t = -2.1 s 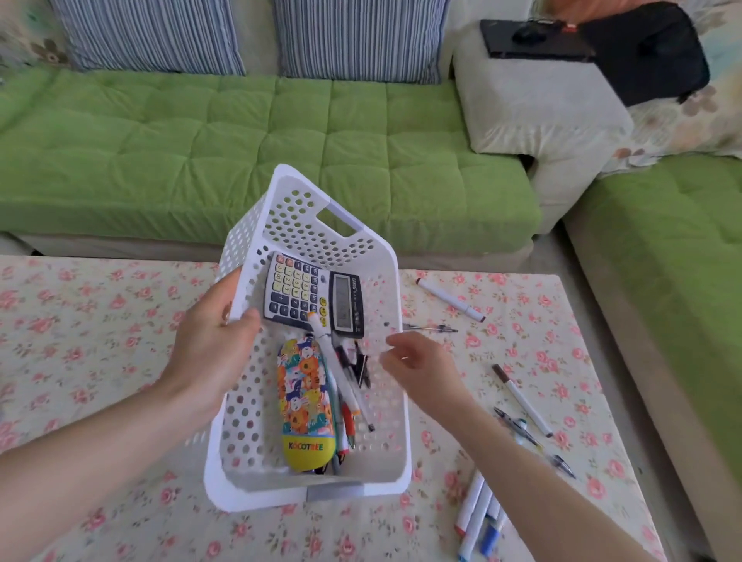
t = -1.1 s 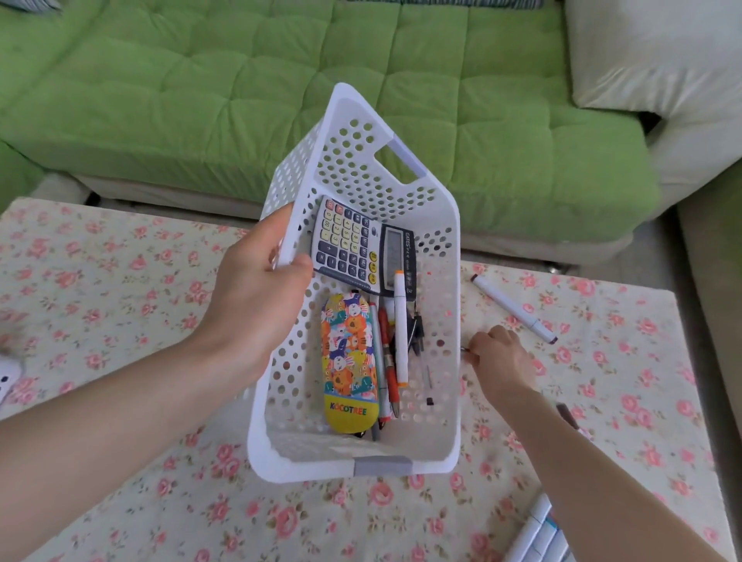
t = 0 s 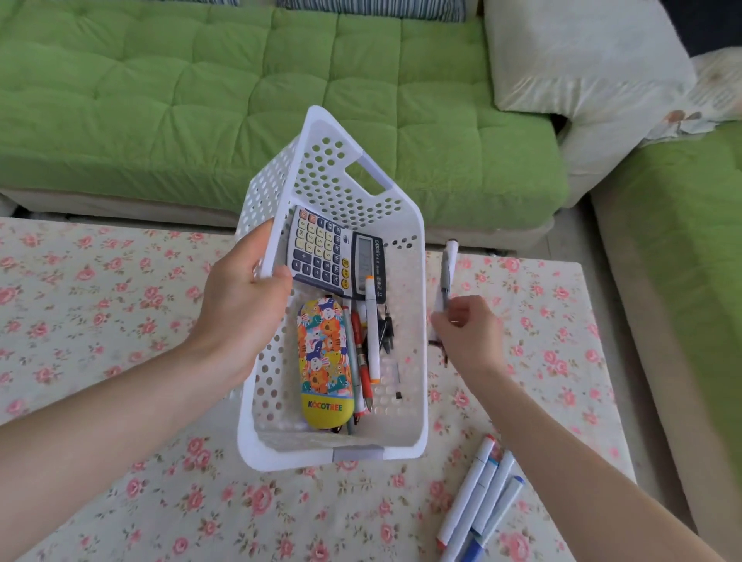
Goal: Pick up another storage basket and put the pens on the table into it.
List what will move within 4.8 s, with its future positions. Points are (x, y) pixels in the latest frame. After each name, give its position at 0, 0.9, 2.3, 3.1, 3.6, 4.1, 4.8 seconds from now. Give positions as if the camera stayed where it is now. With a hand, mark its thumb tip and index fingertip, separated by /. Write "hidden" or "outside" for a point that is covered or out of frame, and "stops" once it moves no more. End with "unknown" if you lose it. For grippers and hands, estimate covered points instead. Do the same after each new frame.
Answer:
white perforated storage basket: (336, 299) (335, 481) (338, 469) (332, 452) (390, 410) (421, 362) (432, 381)
white marker and clear pen: (446, 290) (296, 511) (298, 506) (291, 481) (361, 422) (404, 365) (419, 382)
bunch of white markers with red and teal ends: (473, 498) (473, 498) (479, 499) (278, 523) (325, 508) (371, 459) (377, 470)
brown-capped marker and black pen: (526, 430) (526, 430) (526, 430) (526, 430) (526, 430) (513, 404) (535, 430)
left hand: (284, 266)/(296, 209) (303, 423)/(330, 355) (311, 420)/(326, 346) (286, 412)/(307, 341) (336, 365)/(364, 298) (381, 325)/(403, 266) (395, 339)/(415, 277)
right hand: (439, 312)/(445, 303) (471, 483)/(476, 489) (462, 509)/(468, 512) (262, 487)/(282, 481) (529, 470)/(517, 480) (515, 423)/(514, 416) (539, 436)/(537, 441)

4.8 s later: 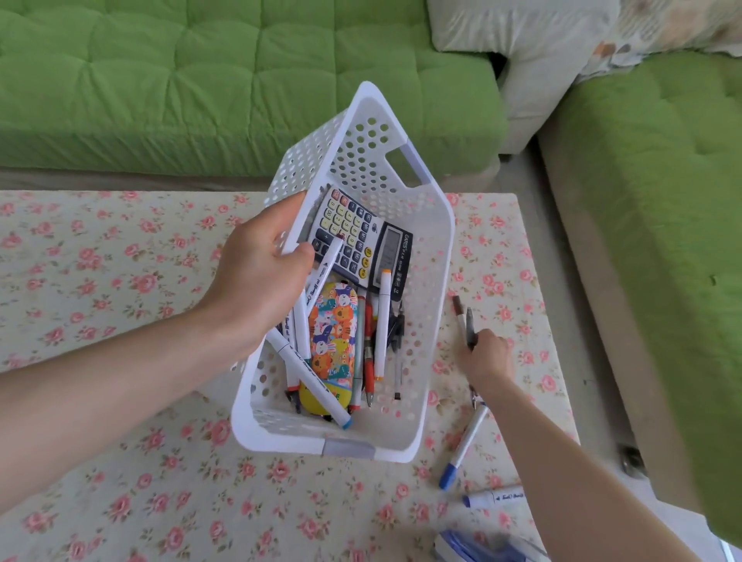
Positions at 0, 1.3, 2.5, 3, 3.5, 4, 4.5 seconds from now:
white perforated storage basket: (345, 280) (315, 327) (384, 384) (376, 386) (363, 432) (389, 468) (382, 461)
bunch of white markers with red and teal ends: (304, 369) (251, 423) (309, 475) (296, 481) (268, 536) outside outside
brown-capped marker and black pen: (470, 342) (264, 364) (345, 423) hidden hidden hidden hidden
pair of blue-capped white markers: (475, 466) (475, 466) (513, 481) (486, 426) (354, 540) outside outside
blue and white lint remover: (487, 549) (487, 549) (487, 549) (487, 549) (487, 549) outside outside
left hand: (305, 242)/(320, 183) (281, 273)/(306, 215) (368, 330)/(392, 271) (359, 328)/(386, 269) (341, 369)/(369, 303) (359, 412)/(378, 340) (353, 408)/(371, 340)
right hand: (474, 347)/(472, 352) (416, 337)/(411, 334) (503, 490)/(538, 488) (464, 420)/(485, 414) (492, 477)/(482, 472) (470, 552)/outside (490, 554)/(490, 554)

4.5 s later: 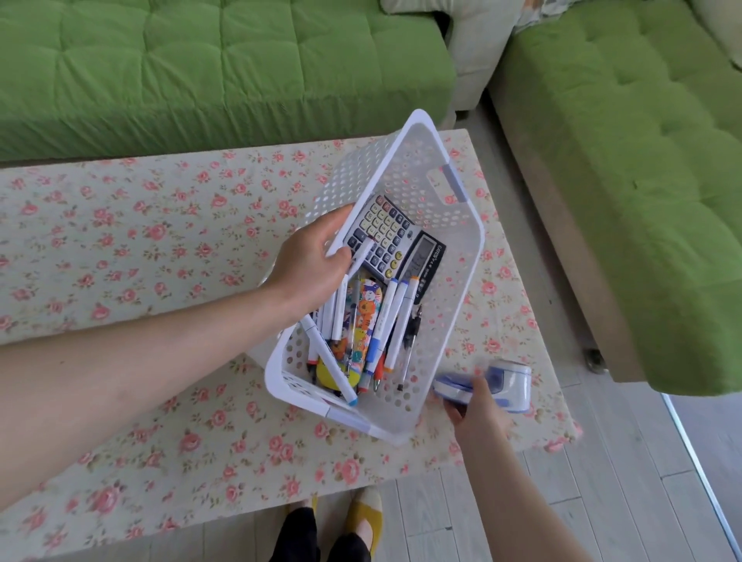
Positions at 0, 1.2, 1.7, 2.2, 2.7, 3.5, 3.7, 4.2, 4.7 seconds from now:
white perforated storage basket: (373, 282) (347, 278) (334, 285) (328, 213) hidden hidden hidden hidden hidden
bunch of white markers with red and teal ends: (326, 356) (309, 355) (309, 361) (336, 341) hidden hidden hidden hidden hidden
pair of blue-capped white markers: (384, 322) (351, 301) (353, 309) (370, 237) hidden hidden hidden hidden hidden
blue and white lint remover: (487, 387) (287, 300) (279, 307) (258, 288) hidden hidden hidden hidden hidden
left hand: (348, 242)/(355, 197) (290, 233)/(308, 187) (261, 236)/(273, 198) (168, 177)/(187, 122) unknown
right hand: (467, 377)/(469, 385) (415, 296)/(428, 287) (412, 312)/(419, 307) (470, 207)/(467, 195) unknown

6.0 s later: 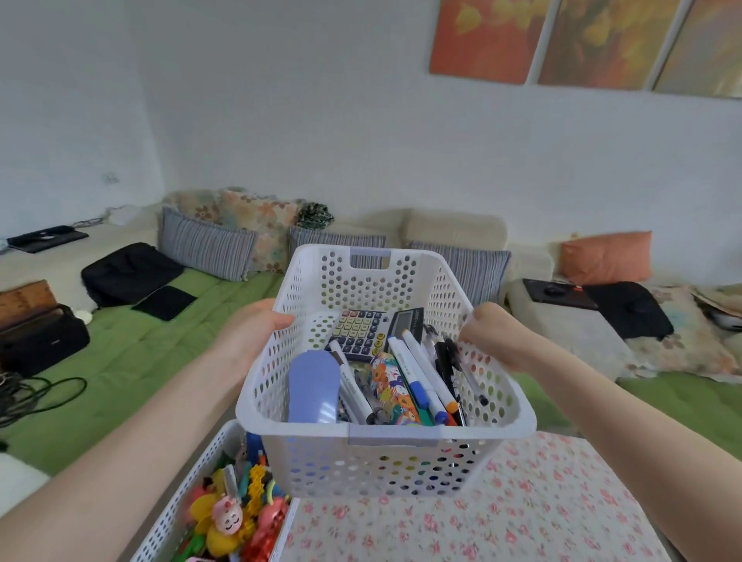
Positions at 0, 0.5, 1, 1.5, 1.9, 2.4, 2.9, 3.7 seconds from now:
white perforated storage basket: (380, 371) (343, 399) (359, 461) (356, 525) (355, 538) (348, 546) (346, 550) (343, 551)
bunch of white markers with red and teal ends: hidden (316, 461) (339, 538) outside outside outside outside outside
pair of blue-capped white markers: (415, 378) (369, 414) (379, 483) (375, 546) (373, 555) outside outside outside
blue and white lint remover: (313, 389) (267, 416) (291, 491) (303, 556) outside outside outside outside
left hand: (291, 322)/(302, 306) (267, 356)/(283, 345) (282, 432)/(294, 423) (291, 500)/(303, 490) (294, 518)/(298, 506) (294, 529)/(294, 515) (293, 535)/(290, 513) (321, 509)/(313, 476)
right hand: (470, 334)/(465, 335) (431, 388)/(424, 385) (431, 456)/(429, 448) (418, 521)/(418, 513) (412, 533)/(411, 527) (404, 544)/(401, 537) (403, 553)/(403, 548) outside

